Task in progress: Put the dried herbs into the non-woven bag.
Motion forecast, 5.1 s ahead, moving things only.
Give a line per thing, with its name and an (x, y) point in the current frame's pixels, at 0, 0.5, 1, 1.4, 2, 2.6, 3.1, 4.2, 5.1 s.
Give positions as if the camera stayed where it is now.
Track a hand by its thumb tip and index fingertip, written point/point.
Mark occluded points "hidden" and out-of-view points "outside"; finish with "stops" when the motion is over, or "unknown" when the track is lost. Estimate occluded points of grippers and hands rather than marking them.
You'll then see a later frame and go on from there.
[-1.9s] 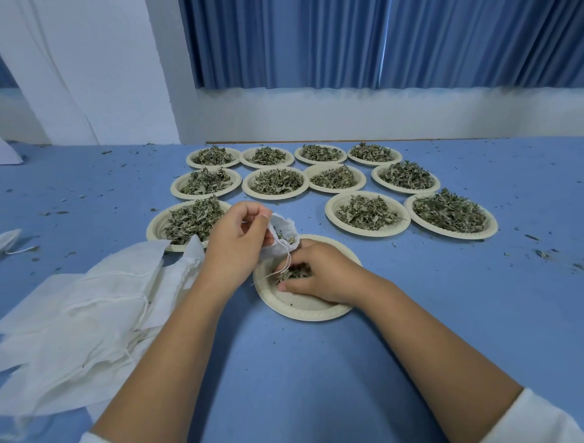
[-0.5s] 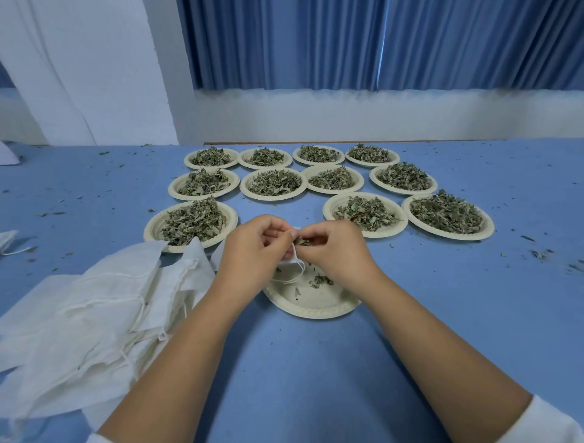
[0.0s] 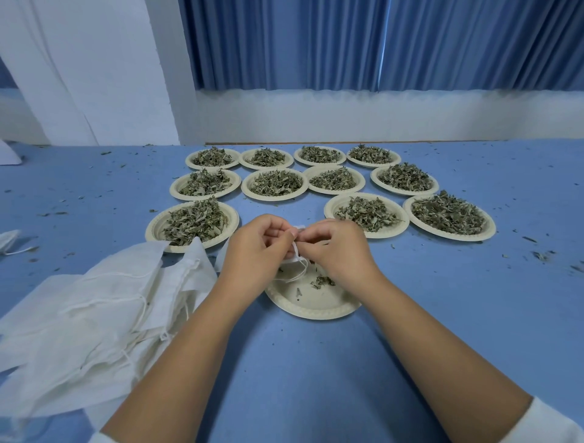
pinch of dried herbs: (322, 281) (322, 281) (312, 274) (318, 284) (318, 284) (300, 282) (294, 287) (304, 220) hidden
left hand: (291, 231)/(293, 234) (290, 229)/(293, 232) (275, 223)/(278, 226) (275, 224)/(279, 227) (277, 225)/(281, 227) (278, 224)/(281, 227) (276, 224)/(280, 227) (284, 225)/(287, 228) (288, 229)/(292, 232)
right hand: (295, 243)/(293, 239) (295, 239)/(290, 247) (311, 283)/(297, 262) (333, 262)/(314, 255) (332, 256)/(300, 258) (292, 301)/(285, 279) (294, 290)/(295, 291) (301, 229)/(300, 224) (290, 242)/(287, 244)

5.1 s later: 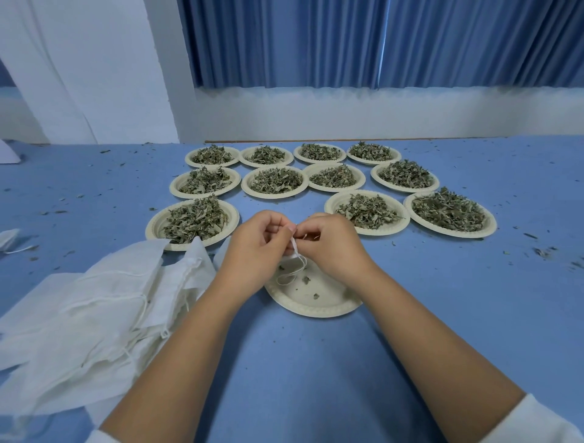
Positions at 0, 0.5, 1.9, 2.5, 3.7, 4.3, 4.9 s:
white non-woven drawstring bag: (289, 247) (280, 237) (278, 243) (279, 236) (285, 239) stops
left hand: (289, 227)/(293, 229) (266, 216)/(271, 220) (276, 220)/(280, 223) (266, 214)/(270, 219) (273, 216)/(277, 221) stops
right hand: (290, 240)/(287, 241) (317, 237)/(291, 232) (281, 239)/(281, 237) (275, 270)/(293, 280) (336, 258)/(327, 262) (350, 279)/(348, 284) (292, 231)/(295, 230)

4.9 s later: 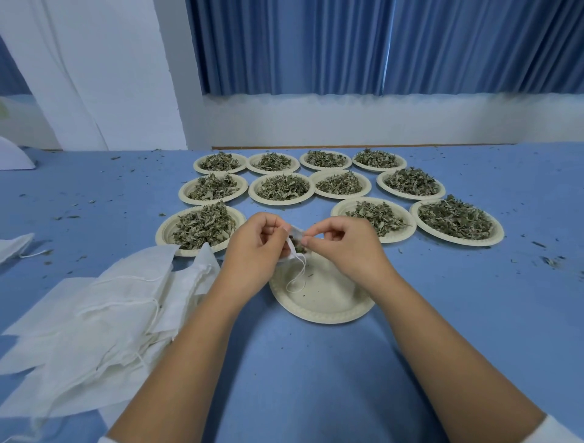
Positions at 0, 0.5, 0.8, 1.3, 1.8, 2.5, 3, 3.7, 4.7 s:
white non-woven drawstring bag: (294, 245) (305, 241) (334, 235) (318, 230) (317, 231) (302, 235) (309, 234) (308, 235) (431, 183)
left hand: (284, 226)/(288, 231) (293, 217)/(297, 222) (325, 218)/(311, 220) (304, 232)/(302, 225) (308, 219)/(294, 211) (295, 213)/(300, 216) (302, 217)/(310, 233) (300, 220)/(310, 232) (435, 221)/(425, 203)
right hand: (300, 238)/(303, 237) (305, 233)/(301, 250) (329, 232)/(319, 247) (321, 227)/(311, 240) (321, 229)/(319, 251) (311, 252)/(292, 229) (301, 264)/(299, 262) (305, 256)/(298, 259) (436, 211)/(447, 208)

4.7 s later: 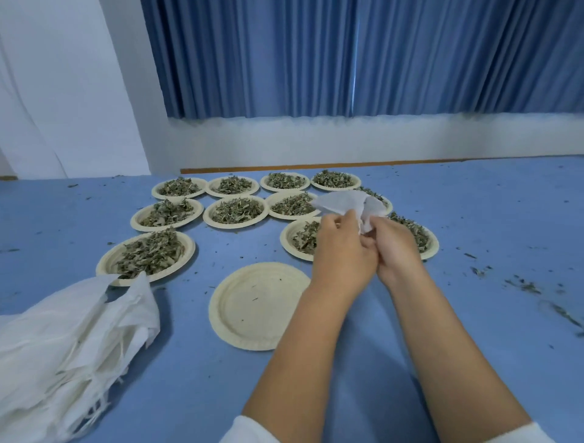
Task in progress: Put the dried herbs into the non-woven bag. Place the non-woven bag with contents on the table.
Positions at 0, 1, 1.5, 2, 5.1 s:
white non-woven drawstring bag: (349, 206) (454, 221) (454, 222) (449, 225) (449, 225)
beige paper plate with herbs: (315, 238) (315, 238) (315, 238) (323, 238) (324, 287)
left hand: (363, 241)/(356, 223) (459, 246)/(462, 239) (447, 246)/(448, 236) (288, 255)/(293, 242) unknown
right hand: (366, 230)/(372, 228) (468, 240)/(467, 237) (476, 229)/(482, 223) (304, 257)/(304, 255) (111, 326)/(149, 317)

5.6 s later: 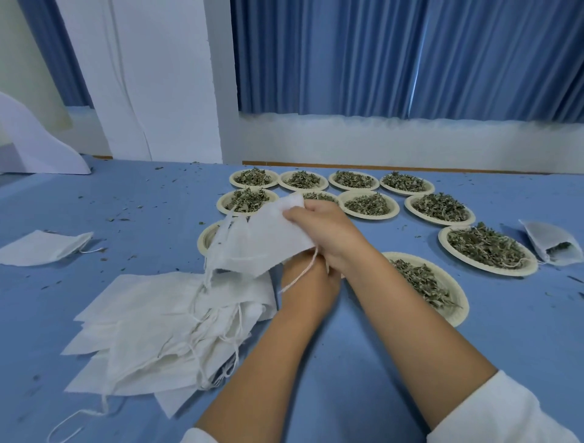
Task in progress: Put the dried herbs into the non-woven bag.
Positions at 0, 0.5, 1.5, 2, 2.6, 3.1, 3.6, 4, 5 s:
white non-woven drawstring bag: (272, 234) (305, 212) (321, 225) (325, 228) (281, 281) stops
white non-woven drawstring bag: (228, 248) (232, 258) (260, 247) (280, 276) (240, 277) stops
right hand: (285, 214)/(283, 222) (322, 193)/(319, 196) (338, 210)/(337, 209) (341, 212)/(339, 213) (263, 241)/(279, 250) (275, 241)/(282, 245) (258, 221)/(255, 221) (264, 261)/(279, 256) (260, 223)/(269, 233)

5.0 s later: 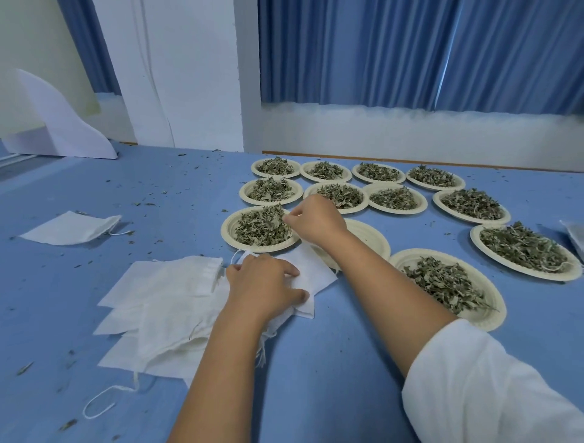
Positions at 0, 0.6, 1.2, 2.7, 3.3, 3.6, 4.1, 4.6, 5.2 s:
white non-woven drawstring bag: (310, 270) (345, 201) (361, 231) (406, 256) (419, 256) (421, 259) (424, 263) (421, 262) (400, 240)
clump of dried herbs: hidden hidden hidden (438, 281) (438, 274) (453, 254) (440, 245) (437, 248) (436, 256)
left hand: (308, 287)/(299, 266) (337, 205)/(325, 192) (334, 213)/(299, 206) (386, 240)/(388, 246) (397, 246)/(401, 253) (397, 246)/(401, 255) (409, 247)/(417, 262) (403, 247)/(401, 264) (425, 247)/(437, 263)
right hand: (286, 213)/(294, 223) (362, 211)/(370, 185) (382, 224)/(377, 225) (421, 258)/(427, 252) (418, 274)/(420, 263) (437, 246)/(438, 241) (437, 238)/(434, 235) (433, 241)/(431, 240) (423, 259)/(418, 257)

